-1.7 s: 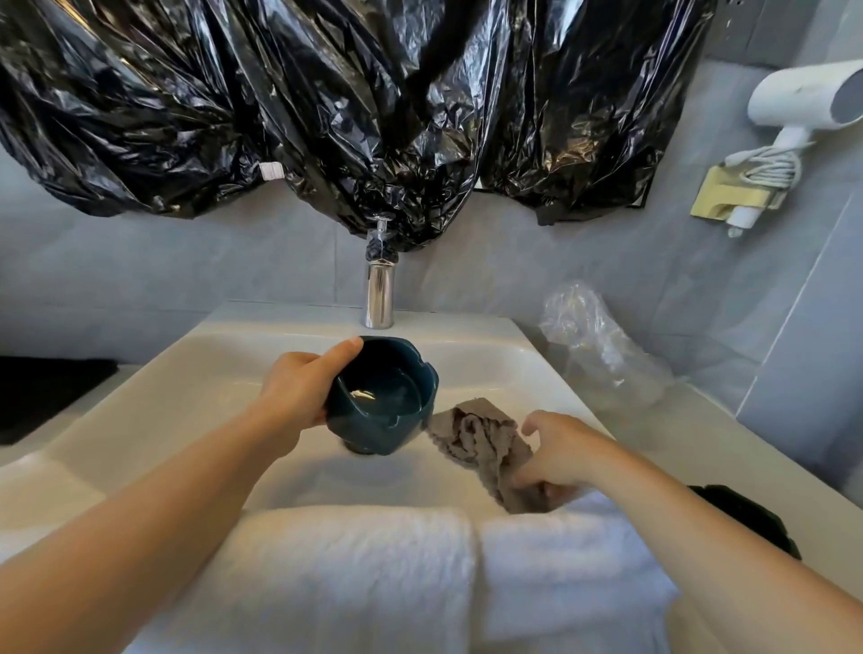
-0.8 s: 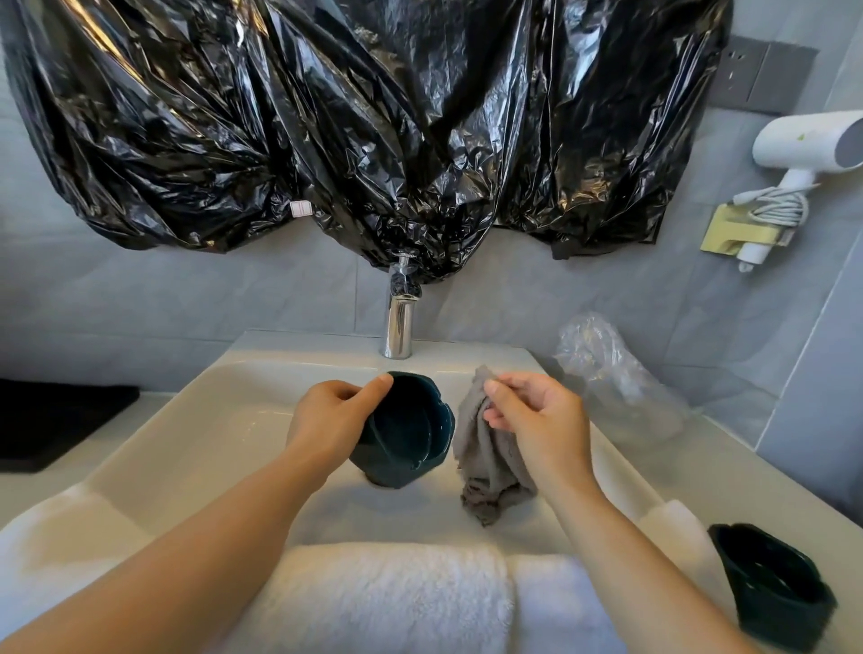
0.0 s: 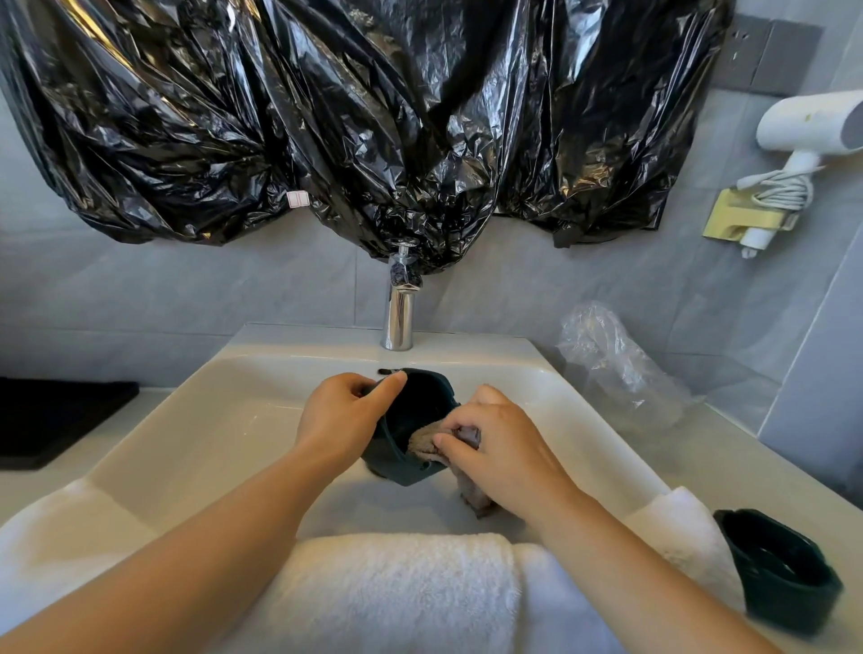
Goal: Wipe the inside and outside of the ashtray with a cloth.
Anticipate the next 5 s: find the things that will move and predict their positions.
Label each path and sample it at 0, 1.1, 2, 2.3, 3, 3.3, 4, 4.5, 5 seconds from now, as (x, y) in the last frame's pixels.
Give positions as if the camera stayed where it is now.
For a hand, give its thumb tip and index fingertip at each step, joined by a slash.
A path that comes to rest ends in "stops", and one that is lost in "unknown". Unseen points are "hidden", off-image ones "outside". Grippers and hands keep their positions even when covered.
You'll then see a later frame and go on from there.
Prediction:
dark teal ceramic ashtray: (406, 425) (405, 425) (427, 396) (412, 389) (432, 375) (431, 374) (443, 363) (454, 381) (459, 389)
gray-brown cloth: (458, 461) (445, 487) (467, 493) (461, 472) (465, 467) (463, 476) (467, 464) (482, 472) (486, 482)
left hand: (397, 366)/(389, 390) (401, 369)/(388, 392) (418, 381)/(405, 401) (410, 379)/(397, 391) (426, 381)/(417, 374) (424, 380)/(412, 371) (434, 390)/(424, 366) (441, 435)/(434, 385) (441, 438)/(431, 390)
right hand: (436, 430)/(432, 423) (421, 471)/(406, 464) (434, 435)/(424, 427) (431, 443)/(432, 390) (440, 409)/(440, 395) (433, 414)/(418, 409) (434, 395)/(436, 420) (450, 416)/(472, 395) (450, 424)/(472, 399)

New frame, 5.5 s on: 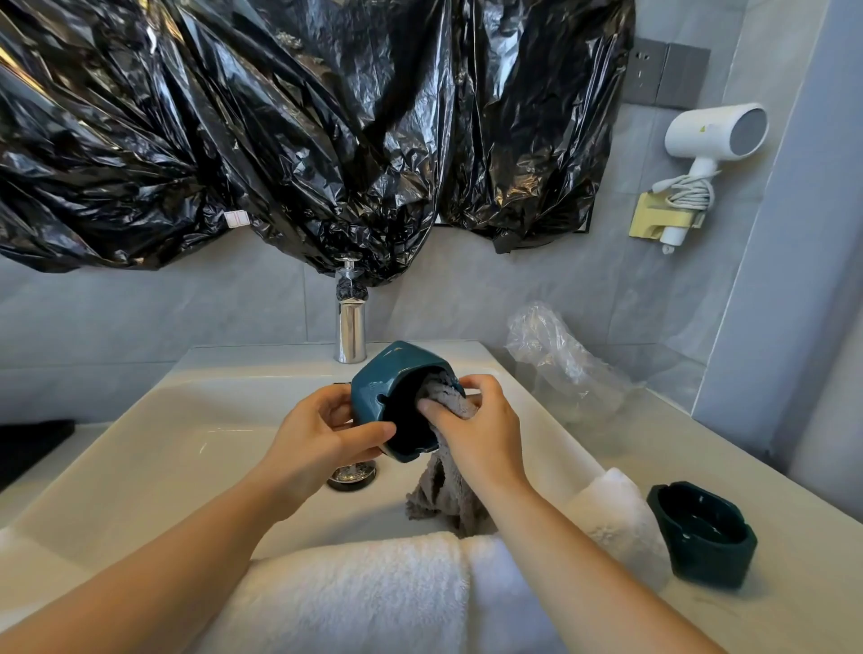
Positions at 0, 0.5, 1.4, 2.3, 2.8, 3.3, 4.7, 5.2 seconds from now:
dark teal ceramic ashtray: (406, 398) (407, 396) (412, 398) (403, 410) (407, 419) (409, 408) (408, 406) (395, 420)
gray-brown cloth: (446, 475) (444, 477) (446, 475) (437, 487) (445, 481) (446, 476) (442, 478) (433, 490)
left hand: (390, 435)/(379, 400) (390, 434)/(378, 396) (401, 439)/(385, 403) (392, 412)/(379, 393) (400, 419)/(381, 394) (404, 431)/(386, 400) (407, 435)/(382, 399) (387, 412)/(376, 401)
right hand: (427, 394)/(457, 377) (408, 425)/(426, 410) (436, 420)/(434, 430) (401, 449)/(410, 425) (447, 421)/(459, 441) (447, 415)/(455, 438) (444, 419)/(452, 445) (409, 430)/(434, 423)

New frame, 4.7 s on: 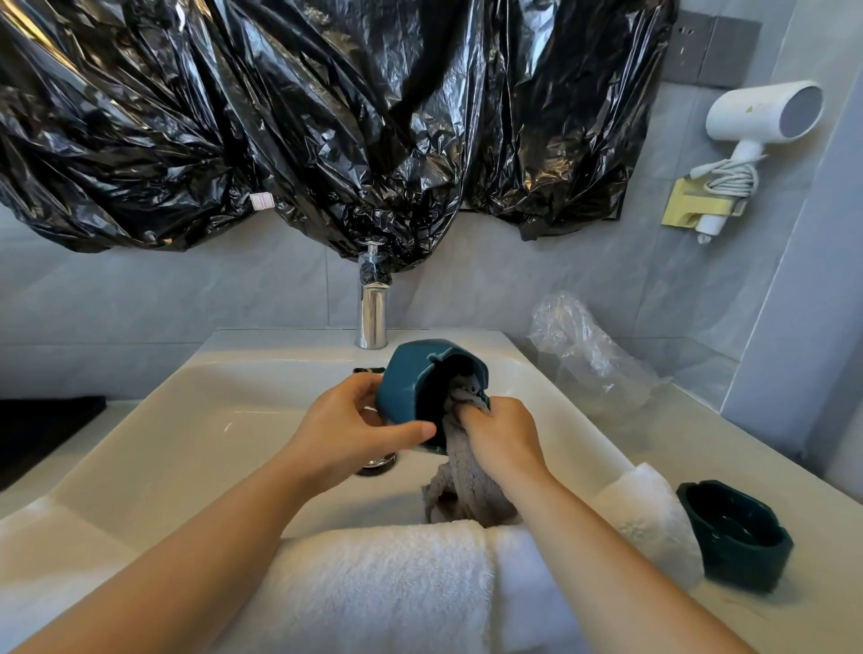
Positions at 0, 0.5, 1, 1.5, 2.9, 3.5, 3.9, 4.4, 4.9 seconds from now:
dark teal ceramic ashtray: (431, 392) (418, 407) (406, 415) (413, 426) (406, 403) (424, 391) (411, 399) (410, 403) (405, 418)
gray-brown cloth: (464, 467) (454, 478) (444, 480) (456, 474) (448, 473) (461, 466) (453, 472) (451, 476) (454, 460)
left hand: (431, 422)/(406, 385) (411, 397)/(400, 386) (404, 393)/(389, 401) (412, 394)/(400, 401) (405, 383)/(390, 393) (432, 423)/(407, 388) (408, 406)/(395, 376) (409, 387)/(394, 380) (403, 370)/(387, 397)
right hand: (467, 407)/(475, 433) (432, 417)/(456, 411) (407, 453)/(404, 433) (439, 413)/(448, 421) (407, 444)/(403, 435) (456, 409)/(456, 429) (427, 413)/(449, 403) (411, 437)/(415, 422) (436, 388)/(459, 377)

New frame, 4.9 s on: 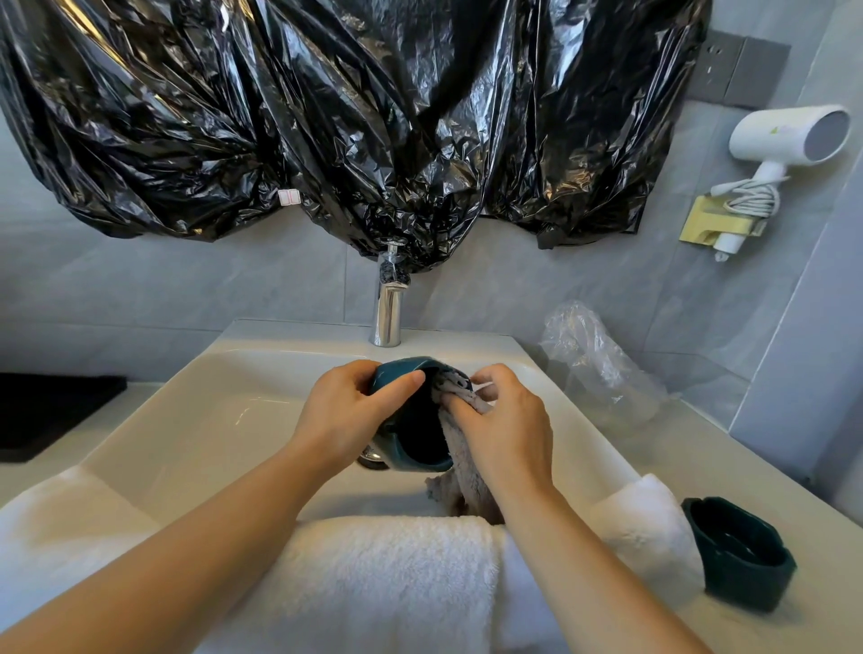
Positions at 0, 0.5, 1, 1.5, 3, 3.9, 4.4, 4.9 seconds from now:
dark teal ceramic ashtray: (418, 414) (393, 414) (401, 425) (388, 423) (389, 422) (396, 418) stops
gray-brown cloth: (462, 458) (446, 447) (447, 459) (443, 457) (416, 439) (411, 409) (405, 421) (404, 429)
left hand: (419, 367)/(402, 393) (388, 354)/(376, 388) (391, 359)/(387, 400) (377, 360)/(368, 404) (374, 361)/(369, 399) (378, 356)/(377, 393) (388, 362)/(381, 404) (387, 362)/(384, 400)
right hand: (449, 388)/(472, 378) (440, 389)/(451, 382) (434, 395)/(450, 378) (440, 439)/(455, 420) (424, 420)/(408, 409) (408, 418)/(410, 380) (375, 468)/(386, 409) (375, 461)/(373, 428)

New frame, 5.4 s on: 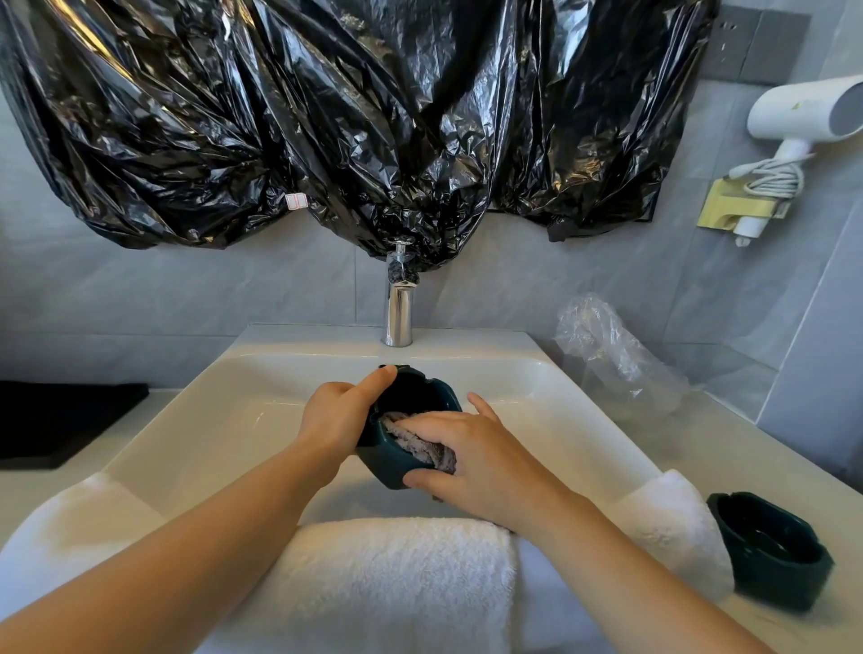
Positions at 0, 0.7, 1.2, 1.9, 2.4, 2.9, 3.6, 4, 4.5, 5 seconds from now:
dark teal ceramic ashtray: (409, 426) (407, 420) (408, 427) (406, 426) (410, 418) (413, 422) (393, 409) (370, 378) (419, 388) (450, 408)
gray-brown cloth: (419, 440) (412, 426) (401, 431) (409, 407) (409, 400) (424, 428) (450, 415) (508, 415) (475, 458) (493, 478)
left hand: (393, 363)/(387, 406) (390, 364)/(388, 392) (393, 367)/(389, 394) (393, 363)/(391, 395) (394, 359)/(396, 387) (404, 361)/(396, 396) (372, 350)/(368, 397) (329, 334)/(341, 377) (381, 352)/(399, 375) (384, 349)/(398, 375)
right hand: (399, 466)/(384, 421) (393, 466)/(390, 400) (397, 483)/(377, 425) (398, 478)/(388, 418) (397, 491)/(387, 406) (392, 483)/(424, 425) (464, 387)/(448, 391) (568, 369)/(561, 371) (466, 375)/(459, 411) (486, 393)/(469, 417)

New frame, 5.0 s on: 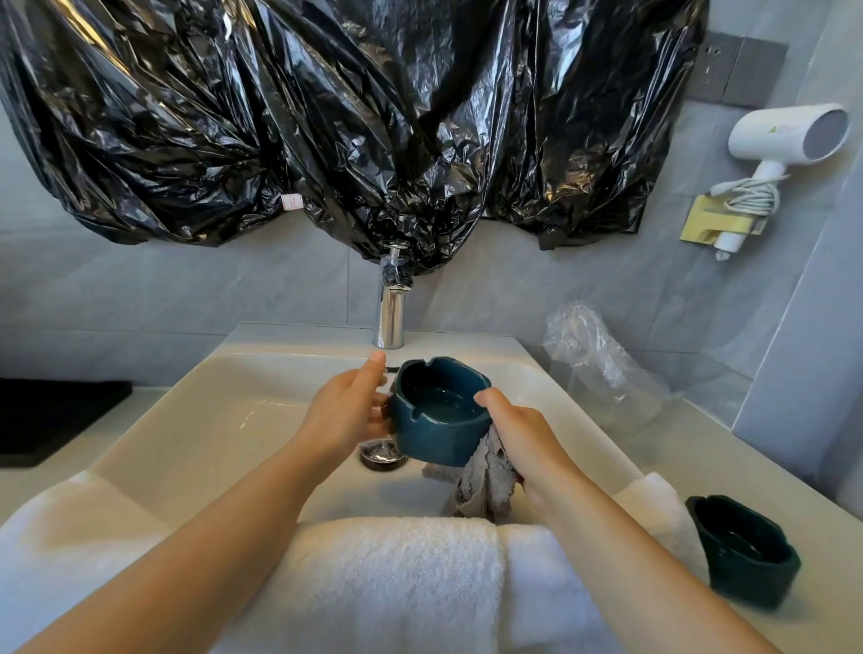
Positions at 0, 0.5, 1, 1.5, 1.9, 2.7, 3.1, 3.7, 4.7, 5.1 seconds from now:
dark teal ceramic ashtray: (441, 410) (450, 425) (383, 449) (389, 440) (403, 433) (397, 443) (394, 457) (410, 463) (410, 488) (426, 458)
gray-brown cloth: (481, 479) (491, 479) (457, 472) (466, 451) (457, 454) (449, 463) (453, 470) (465, 467) (471, 481) (479, 474)
left hand: (378, 351)/(390, 377) (438, 446)/(439, 416) (401, 404)/(389, 420) (397, 409)/(397, 408) (402, 426)/(403, 401) (401, 423)/(413, 408) (404, 427)/(415, 413) (412, 438)/(427, 425) (444, 462)/(419, 480) (431, 437)/(431, 433)
right hand: (477, 396)/(459, 419) (479, 401)/(470, 426) (455, 425)/(454, 420) (479, 383)/(481, 404) (448, 406)/(433, 390) (435, 416)/(432, 388) (423, 428)/(421, 416) (444, 404)/(438, 391) (438, 434)/(435, 428) (470, 408)/(462, 402)

